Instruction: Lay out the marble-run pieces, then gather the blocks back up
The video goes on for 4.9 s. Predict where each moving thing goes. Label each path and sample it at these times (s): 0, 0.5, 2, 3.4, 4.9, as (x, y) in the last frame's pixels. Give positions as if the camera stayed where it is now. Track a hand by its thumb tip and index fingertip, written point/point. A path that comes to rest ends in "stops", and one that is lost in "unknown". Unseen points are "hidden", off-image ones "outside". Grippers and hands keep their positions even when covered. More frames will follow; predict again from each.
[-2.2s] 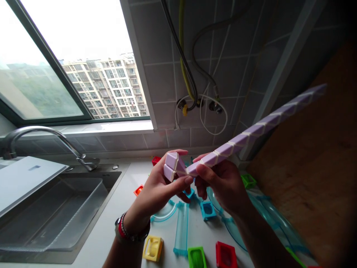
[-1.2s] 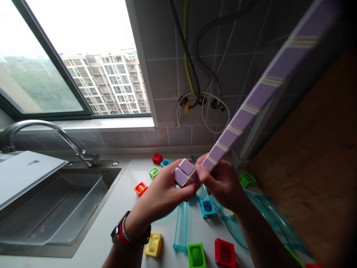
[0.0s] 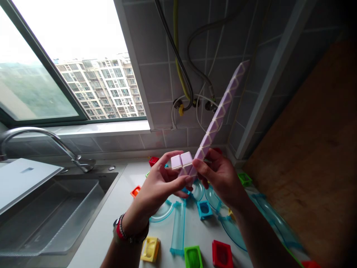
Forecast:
lilac snake twist puzzle: (209, 138) (208, 138) (212, 142) (228, 166) (219, 161)
left hand: (194, 178)/(184, 157) (192, 172)/(181, 156) (188, 170)/(170, 139) (181, 161)/(170, 147) (185, 180)/(178, 150)
right hand: (192, 165)/(197, 165) (194, 162)/(194, 163) (199, 156)/(199, 162) (192, 166)/(192, 155) (192, 175)/(193, 160)

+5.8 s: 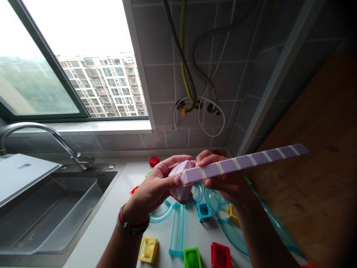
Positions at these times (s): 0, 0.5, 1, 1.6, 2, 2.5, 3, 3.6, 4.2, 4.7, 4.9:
lilac snake twist puzzle: (229, 166) (223, 157) (222, 157) (235, 172) (239, 184) (222, 192) (229, 190) (247, 181) (242, 177) stops
left hand: (186, 177)/(192, 160) (185, 170)/(193, 157) (201, 190)/(195, 156) (204, 188)/(189, 159) (199, 187)/(191, 163) (184, 182)/(177, 152) (194, 187)/(181, 149) (211, 203)/(194, 154) (204, 186)/(195, 160) (201, 180)/(194, 160) (202, 182)/(193, 159)
right hand: (204, 186)/(202, 167) (198, 169)/(198, 157) (200, 169)/(199, 161) (195, 172)/(192, 156) (199, 179)/(192, 160) (191, 179)/(190, 161) (199, 179)/(198, 164) (217, 165)/(212, 162) (204, 165)/(201, 162) (206, 159)/(202, 163) (204, 161)/(202, 164)

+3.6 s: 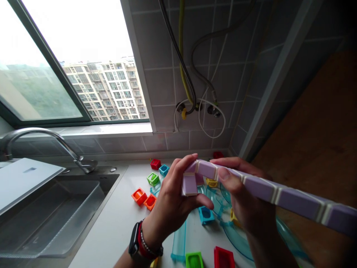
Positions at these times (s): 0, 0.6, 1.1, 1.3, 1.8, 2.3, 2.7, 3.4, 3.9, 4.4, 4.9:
lilac snake twist puzzle: (248, 184) (243, 180) (241, 176) (241, 178) (246, 178) (235, 171) (224, 163) (218, 179) (212, 177) (203, 158) (214, 155)
left hand: (212, 207)/(195, 156) (205, 188)/(195, 162) (202, 182)/(194, 162) (203, 185)/(194, 162) (210, 206)/(206, 173) (202, 232)/(201, 191) (193, 191)/(193, 157) (188, 194)/(201, 185) (176, 170)/(197, 170) (189, 175)/(188, 160) (187, 168)/(194, 163)
right hand: (217, 168)/(212, 165) (204, 168)/(201, 165) (206, 162)/(202, 166) (205, 164)/(202, 166) (209, 177)/(207, 178) (208, 177)/(210, 191) (214, 154)/(212, 167) (213, 167)/(212, 177) (223, 175)/(211, 172) (207, 160)/(205, 170) (200, 165)/(200, 167)

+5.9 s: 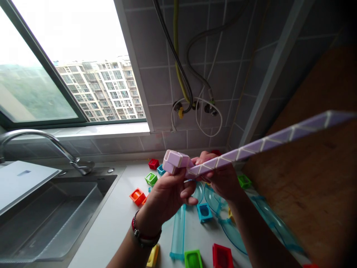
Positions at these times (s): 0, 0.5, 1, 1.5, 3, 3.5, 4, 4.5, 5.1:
lilac snake twist puzzle: (226, 159) (201, 155) (204, 162) (207, 156) (207, 158) (204, 160) (218, 156) (223, 153) (227, 145)
left hand: (185, 172)/(195, 166) (181, 172)/(174, 147) (187, 177)/(184, 152) (182, 165)/(191, 159) (179, 164)/(188, 162) (184, 166)/(191, 163) (192, 169)/(188, 162) (188, 164)/(190, 163) (195, 167)/(196, 166)
right hand: (205, 175)/(201, 168) (200, 161)/(196, 151) (203, 167)/(197, 162) (197, 169)/(197, 154) (205, 158)/(203, 169) (205, 154)/(207, 166) (204, 157)/(209, 163) (205, 160)/(199, 161) (201, 160)/(205, 171)

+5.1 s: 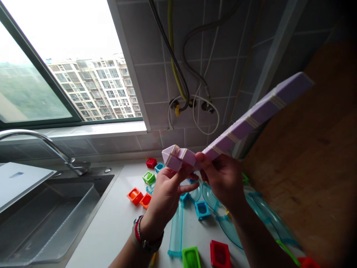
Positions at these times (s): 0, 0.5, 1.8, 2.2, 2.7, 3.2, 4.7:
lilac snake twist puzzle: (222, 143) (209, 141) (220, 146) (220, 148) (216, 150) (198, 161) (203, 155)
left hand: (190, 165)/(192, 164) (187, 164)/(190, 163) (180, 162)/(188, 159) (178, 163)/(189, 158) (179, 163)/(185, 155) (178, 170)/(172, 154) (168, 163)/(155, 144)
right hand: (197, 158)/(201, 169) (203, 155)/(197, 152) (202, 157)/(200, 151) (205, 156)/(204, 151) (207, 154)/(206, 151) (210, 150)/(206, 156) (208, 151)/(209, 152)

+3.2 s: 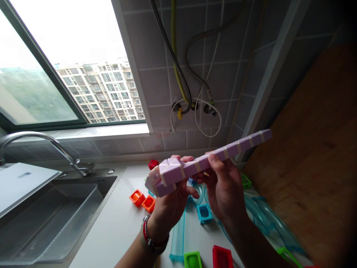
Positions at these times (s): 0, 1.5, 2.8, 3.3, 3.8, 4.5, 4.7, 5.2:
lilac snake twist puzzle: (201, 164) (206, 158) (211, 160) (211, 154) (222, 167) (207, 185) (211, 177) (207, 160)
left hand: (180, 172)/(175, 157) (171, 165)/(158, 147) (193, 177)/(193, 166) (190, 169)/(189, 164) unknown
right hand: (212, 153)/(209, 158) (211, 154)/(211, 155) (206, 157)/(206, 160) (201, 161)/(199, 162) (197, 163)/(210, 174) (191, 199)/(194, 169) (202, 182)/(201, 163) (202, 162)/(196, 156)

